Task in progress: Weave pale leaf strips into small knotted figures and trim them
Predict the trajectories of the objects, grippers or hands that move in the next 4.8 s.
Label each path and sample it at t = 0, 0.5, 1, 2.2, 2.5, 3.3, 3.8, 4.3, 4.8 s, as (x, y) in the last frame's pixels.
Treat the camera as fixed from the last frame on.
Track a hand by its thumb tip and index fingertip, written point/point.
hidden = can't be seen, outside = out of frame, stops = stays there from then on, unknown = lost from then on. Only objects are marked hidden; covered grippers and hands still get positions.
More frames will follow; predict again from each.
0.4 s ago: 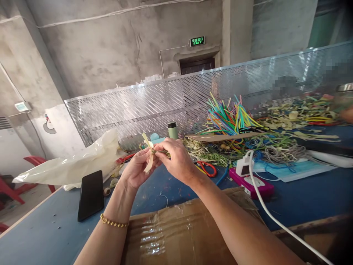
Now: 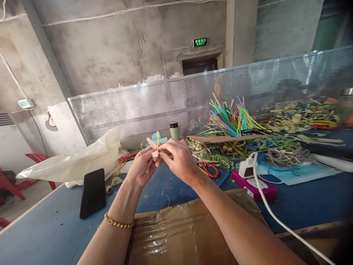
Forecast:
pale leaf strip knot: (157, 150) (158, 147) (158, 150) (165, 154) (167, 154) (166, 152) (165, 151) (163, 149) (162, 149)
left hand: (161, 150)/(162, 148) (159, 145)/(160, 146) (159, 150)/(158, 152) (167, 157)/(170, 157) (161, 145)/(172, 155) (171, 155)/(169, 158) (172, 154)/(171, 150) (168, 152)/(166, 151) (167, 151)/(165, 147)
right hand: (161, 151)/(159, 152) (161, 148)/(159, 148) (163, 151)/(156, 148) (166, 148)/(168, 153) (169, 147)/(171, 152) (169, 145)/(171, 149) (169, 144)/(171, 148) (165, 146)/(166, 149) (164, 151)/(162, 146)

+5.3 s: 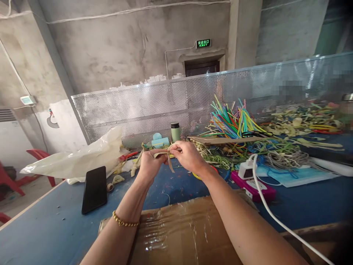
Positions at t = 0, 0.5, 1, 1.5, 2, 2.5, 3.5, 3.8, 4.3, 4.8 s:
pale leaf strip knot: (167, 152) (169, 151) (167, 154) (162, 153) (163, 149) (162, 148) (166, 148) (168, 148) (168, 150) (168, 152)
left hand: (171, 155)/(171, 152) (173, 154)/(172, 155) (172, 153)/(170, 154) (166, 149)/(166, 151) (168, 152)/(164, 151) (158, 143)/(162, 147) (169, 151)/(164, 144) (172, 153)/(166, 144) (170, 155)/(168, 146) (173, 154)/(173, 159)
right hand: (171, 150)/(169, 154) (171, 147)/(170, 143) (171, 147)/(170, 149) (165, 150)/(163, 153) (167, 149)/(168, 155) (167, 149)/(163, 145) (164, 149)/(165, 151) (164, 150)/(166, 150) (165, 152)/(167, 152) (166, 155)/(167, 154)

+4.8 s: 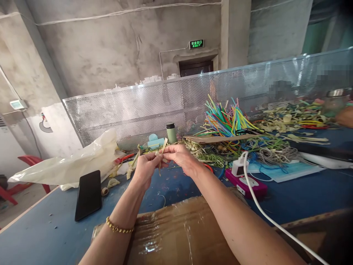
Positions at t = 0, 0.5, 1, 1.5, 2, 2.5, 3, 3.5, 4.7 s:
pale leaf strip knot: (161, 153) (153, 153) (155, 150) (159, 151) (160, 152) (156, 152) (159, 152) (161, 153) (160, 155)
left hand: (166, 154)/(167, 160) (157, 152)/(155, 153) (157, 159)/(152, 159) unknown
right hand: (160, 155)/(160, 155) (159, 152)/(157, 155) (155, 158)/(156, 163) (161, 151)/(163, 153) (162, 148)/(165, 152) (161, 152)/(161, 153) (161, 151)/(160, 152) (162, 150)/(165, 155) (162, 156)/(162, 158)

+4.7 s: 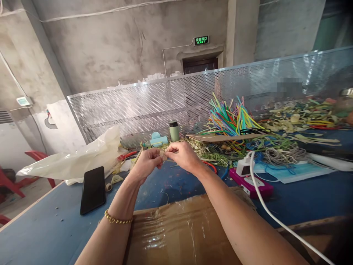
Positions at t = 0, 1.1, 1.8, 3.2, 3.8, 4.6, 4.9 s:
pale leaf strip knot: (164, 153) (160, 148) (163, 150) (165, 154) (167, 161) (169, 161) (167, 154)
left hand: (166, 158)/(165, 161) (162, 151)/(161, 152) (166, 151)/(165, 152) (168, 155)/(167, 157) (169, 162)/(165, 167) (173, 155)/(173, 164) (169, 150)/(167, 160)
right hand: (165, 153)/(166, 156) (164, 147)/(163, 147) (164, 148)/(163, 150) (166, 151)/(168, 150) (165, 155)/(165, 157) (165, 150)/(164, 153) (167, 143)/(167, 150)

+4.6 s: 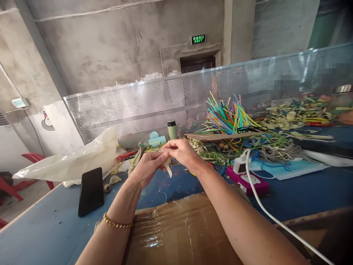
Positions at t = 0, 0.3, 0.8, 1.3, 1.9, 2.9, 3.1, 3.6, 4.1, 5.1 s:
pale leaf strip knot: (167, 160) (164, 153) (165, 150) (163, 149) (162, 147) (160, 149) (161, 147) (159, 146) (156, 146) (155, 148)
left hand: (170, 154)/(171, 164) (166, 150)/(164, 160) (163, 147)/(161, 160) (164, 146)/(162, 149) (163, 147)/(162, 150) (162, 145)/(165, 150) (166, 150)/(167, 153) (163, 148)/(163, 152) (158, 146)/(159, 148) (158, 146)/(159, 146)
right hand: (162, 150)/(162, 152) (164, 143)/(164, 150) (166, 145)/(168, 150) (162, 142)/(167, 151) (161, 141)/(165, 149) (159, 144)/(166, 152) (160, 144)/(163, 149) (165, 146)/(164, 144) (166, 142)/(168, 146) (163, 150)/(168, 157)

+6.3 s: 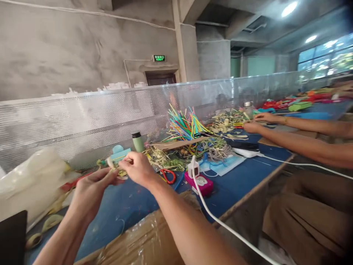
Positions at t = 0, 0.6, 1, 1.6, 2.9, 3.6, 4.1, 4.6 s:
pale leaf strip knot: (116, 169) (114, 170) (114, 170) (115, 173) (113, 168) (108, 169) stops
right hand: (117, 163)/(120, 166) (110, 166)/(117, 169) (110, 167)/(117, 170) (117, 165)/(121, 169) (113, 170)/(116, 172) (110, 171)/(112, 171) (116, 168)/(119, 173) (116, 165)/(120, 169)

